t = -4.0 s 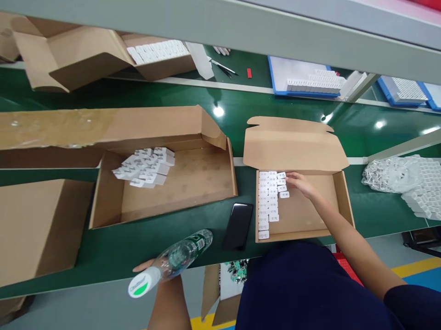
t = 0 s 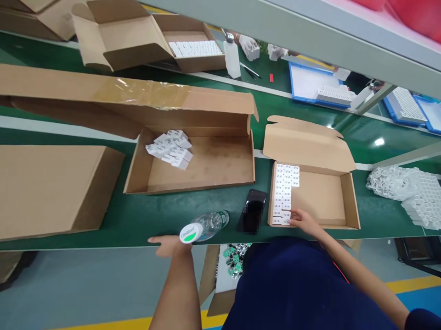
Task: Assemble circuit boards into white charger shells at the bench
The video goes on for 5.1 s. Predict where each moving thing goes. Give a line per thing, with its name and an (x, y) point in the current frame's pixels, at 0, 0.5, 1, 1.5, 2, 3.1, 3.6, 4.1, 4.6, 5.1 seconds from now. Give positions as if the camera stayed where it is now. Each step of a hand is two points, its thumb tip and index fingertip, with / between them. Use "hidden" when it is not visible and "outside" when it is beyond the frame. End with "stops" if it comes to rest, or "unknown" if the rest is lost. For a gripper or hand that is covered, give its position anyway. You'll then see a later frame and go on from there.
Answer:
second handful of white charger shells: hidden hidden (168, 157) (180, 165) (177, 171) (184, 172) (298, 190) (297, 197) stops
left hand: (168, 224)/(162, 232) (160, 236)/(167, 241) (158, 237)/(169, 240) (157, 236)/(168, 239) (158, 236)/(168, 239) (154, 239)/(169, 241) (152, 240)/(162, 245) (151, 240)/(162, 245) (152, 240)/(160, 246) (159, 236)/(164, 241)
right hand: (287, 217)/(286, 213) (271, 194)/(271, 196) (177, 157)/(165, 151) (196, 172)/(182, 168) (182, 179)/(171, 171) (184, 181)/(182, 169) (298, 196)/(298, 183) (295, 204)/(294, 194) (293, 203)/(296, 186) (294, 199)/(296, 185)

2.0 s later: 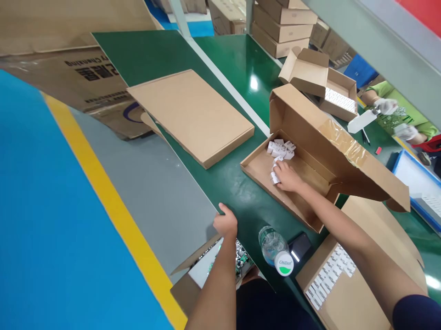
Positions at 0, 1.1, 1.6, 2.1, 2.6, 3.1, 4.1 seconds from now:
second handful of white charger shells: (276, 175) (280, 180) (360, 289) (345, 289) (342, 284) stops
right hand: (274, 183)/(272, 171) (276, 187)/(280, 177) (355, 296)/(364, 281) (339, 294)/(343, 281) (334, 288)/(348, 274) (348, 294)/(356, 279) (290, 160)/(291, 155)

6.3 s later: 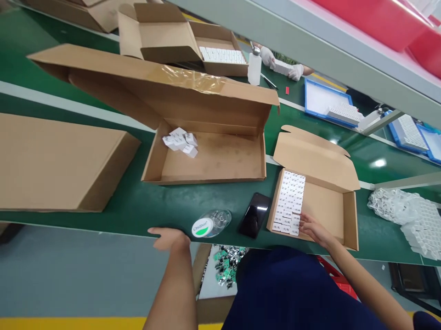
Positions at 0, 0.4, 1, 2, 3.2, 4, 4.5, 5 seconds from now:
fourth handful of white charger shells: hidden hidden (177, 141) (172, 144) (306, 190) (306, 186) stops
right hand: (302, 227)/(294, 213) (291, 202)/(290, 200) (186, 142)/(185, 138) (176, 157)/(157, 137) (300, 197)/(302, 180) (268, 178)/(263, 171) (168, 144)/(165, 137) (177, 144)/(177, 134)

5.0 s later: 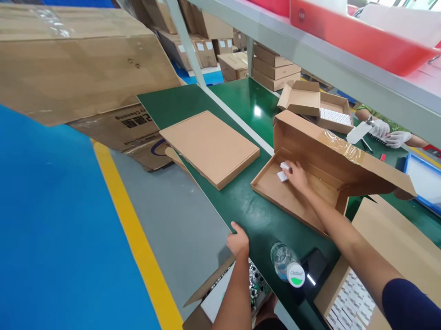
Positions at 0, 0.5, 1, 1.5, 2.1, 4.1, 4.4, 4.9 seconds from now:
long open cardboard box with taped lid: (310, 176) (310, 176) (310, 176) (310, 176) (310, 176) (227, 144) (206, 130) (205, 141)
pair of white charger shells: (284, 171) (298, 184) outside (380, 311) (381, 313) (381, 313) hidden hidden
left hand: (238, 224)/(237, 229) (237, 224)/(235, 230) (263, 220)/(257, 215) unknown
right hand: (284, 171)/(287, 164) (297, 190)/(300, 181) (387, 324)/(386, 322) (374, 316)/(373, 304) outside/(349, 328) unknown

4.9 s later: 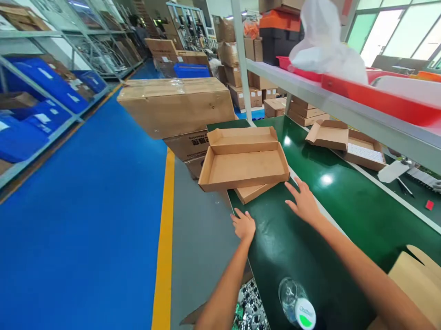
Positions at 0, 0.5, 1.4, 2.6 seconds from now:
long open cardboard box with taped lid: (244, 161) (227, 138) stops
closed flat cardboard box: (254, 191) (254, 191) (239, 171) (254, 179)
right hand: (287, 203)/(285, 186) (259, 155)/(265, 154) (266, 168)/(273, 167) (265, 208)/(272, 201)

